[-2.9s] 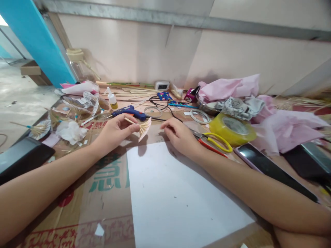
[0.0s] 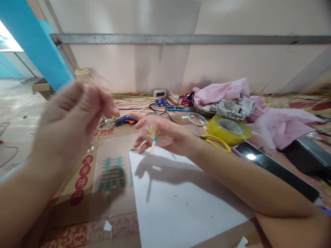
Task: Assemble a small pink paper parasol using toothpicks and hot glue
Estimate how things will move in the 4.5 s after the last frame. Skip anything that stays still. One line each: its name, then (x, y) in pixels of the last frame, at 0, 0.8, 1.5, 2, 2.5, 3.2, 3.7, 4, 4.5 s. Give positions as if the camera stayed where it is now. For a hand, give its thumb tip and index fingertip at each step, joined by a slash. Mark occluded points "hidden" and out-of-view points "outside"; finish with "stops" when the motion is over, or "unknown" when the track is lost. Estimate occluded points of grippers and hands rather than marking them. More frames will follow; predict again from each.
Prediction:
small pink paper parasol: (157, 134) (157, 146) stops
left hand: (107, 90)/(117, 110) (119, 131)/(125, 133) (120, 117)/(120, 122) (113, 128)/(121, 128) (115, 132)/(115, 136) (118, 128)/(118, 128) (123, 133)/(127, 135) (127, 137)/(127, 142) (129, 129)/(129, 132)
right hand: (158, 118)/(139, 128) (154, 131)/(151, 131) (128, 132)/(122, 125) (130, 120)/(132, 128) (132, 119)/(132, 126) (134, 133)/(133, 138) (134, 133)/(133, 137) (136, 128)/(135, 131) (136, 125)/(132, 126)

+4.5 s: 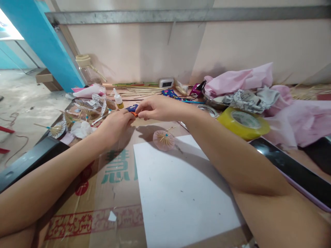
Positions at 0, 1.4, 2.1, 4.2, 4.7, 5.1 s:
small pink paper parasol: (164, 140) (164, 140) (164, 140) (164, 140) (163, 135) (151, 116)
left hand: (133, 121)/(133, 124) (137, 126)/(135, 130) unknown
right hand: (141, 116)/(136, 118) (141, 104)/(139, 107) (140, 98)/(137, 103) (167, 120)/(165, 116) (161, 127)/(159, 128) (156, 112)/(155, 117)

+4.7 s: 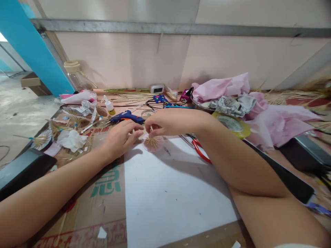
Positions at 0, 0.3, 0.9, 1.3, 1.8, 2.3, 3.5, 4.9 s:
small pink paper parasol: (154, 142) (141, 124) (141, 125) (146, 123) (153, 117) (148, 130) (165, 137) (165, 141)
left hand: (142, 130)/(141, 131) (137, 122)/(137, 114) (141, 130)/(141, 131) (144, 139)/(148, 117) (142, 134)/(140, 112) (140, 133)/(143, 132) (153, 144)/(142, 147) (155, 151)/(145, 154)
right hand: (152, 135)/(150, 135) (146, 120)/(145, 125) (148, 144)/(142, 140) (149, 130)/(147, 131) (153, 125)/(151, 122) (152, 131)/(144, 131) (172, 106)/(143, 111) (171, 113)/(145, 120)

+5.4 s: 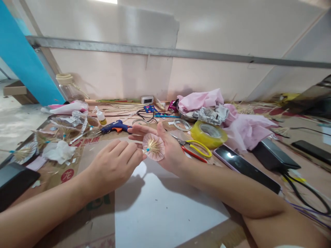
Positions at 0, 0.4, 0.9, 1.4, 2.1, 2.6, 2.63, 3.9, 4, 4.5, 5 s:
small pink paper parasol: (154, 147) (155, 146) (139, 142) (149, 141) (149, 147) (148, 148) (148, 147) (148, 148) (147, 148) (146, 148) hidden
left hand: (143, 156)/(136, 158) (141, 153)/(135, 156) (133, 147)/(140, 150) (139, 148)/(138, 152) (140, 152)/(139, 156) (141, 151)/(140, 154) (141, 151)/(141, 151) (140, 152)/(144, 151) (140, 152)/(144, 152) (140, 153)/(142, 151) (140, 151)/(141, 153)
right hand: (158, 118)/(134, 128) (160, 120)/(134, 128) (170, 124)/(144, 110) unknown

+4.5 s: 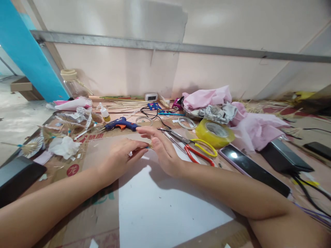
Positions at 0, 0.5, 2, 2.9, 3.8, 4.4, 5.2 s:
small pink paper parasol: (151, 146) hidden (144, 136) (153, 145) (153, 149) (150, 149) (154, 160)
left hand: (145, 150)/(146, 149) (144, 149)/(145, 150) (137, 141)/(143, 144) (144, 149)/(144, 151) (146, 153)/(145, 153) (142, 143)/(145, 145) (148, 162)/(154, 160)
right hand: (154, 138)/(138, 132) (150, 147)/(135, 135) (162, 128)/(148, 118) (155, 124)/(137, 127) (150, 130)/(133, 134) (156, 118)/(148, 120) (127, 126)/(126, 121)

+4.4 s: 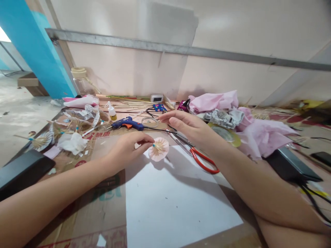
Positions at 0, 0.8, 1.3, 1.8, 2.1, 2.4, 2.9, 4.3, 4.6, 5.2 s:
small pink paper parasol: (158, 149) (162, 160) (160, 166) (158, 166) (146, 156) (139, 152) (139, 153) stops
blue hot glue gun: (127, 123) (127, 123) (125, 123) (157, 92) (190, 114) (181, 133) (172, 146) stops
left hand: (150, 143)/(153, 145) (156, 162)/(162, 160) (156, 162)/(163, 157) (155, 160)/(163, 153) (146, 142)/(149, 142) (139, 140)/(141, 142) (141, 139)/(142, 141) (142, 141)/(143, 145) stops
right hand: (168, 118)/(159, 120) (134, 125)/(133, 120) (130, 130)/(130, 127) (157, 107)/(154, 98) (183, 124)/(179, 124) (179, 138)/(174, 142) (163, 155)/(161, 151) (164, 154)/(167, 156) stops

